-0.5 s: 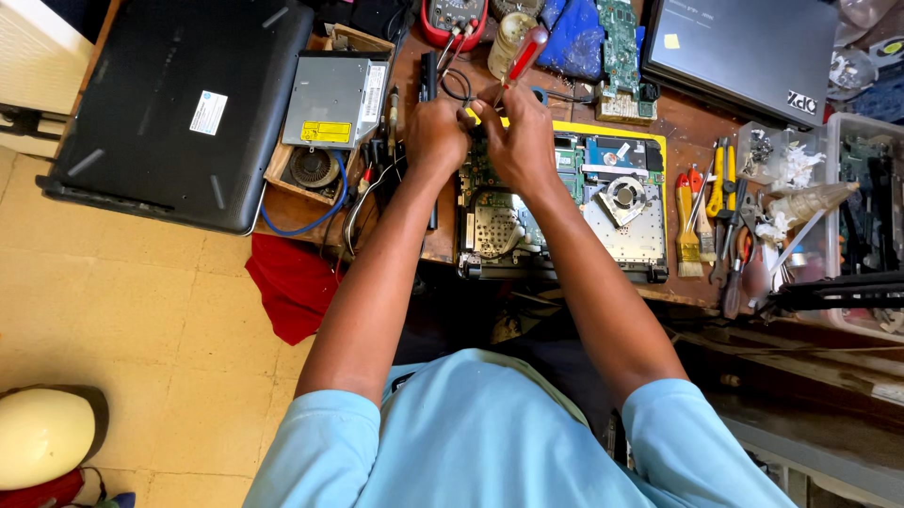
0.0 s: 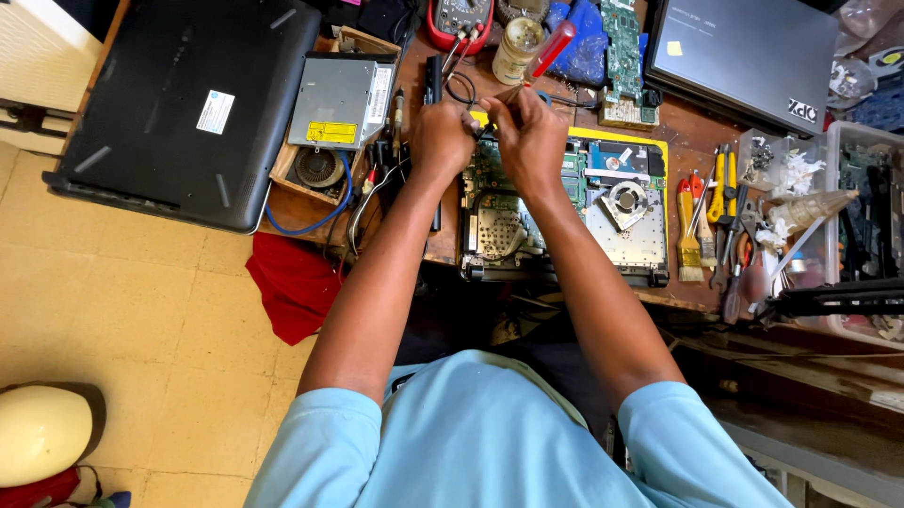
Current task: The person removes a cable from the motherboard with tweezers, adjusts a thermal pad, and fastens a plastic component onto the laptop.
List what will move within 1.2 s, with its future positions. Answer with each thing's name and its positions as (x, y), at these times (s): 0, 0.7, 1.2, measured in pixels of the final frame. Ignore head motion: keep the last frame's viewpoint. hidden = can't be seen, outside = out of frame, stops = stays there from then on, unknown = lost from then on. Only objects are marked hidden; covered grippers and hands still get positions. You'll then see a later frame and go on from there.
red-handled screwdriver: (545, 58) (543, 59) (512, 61)

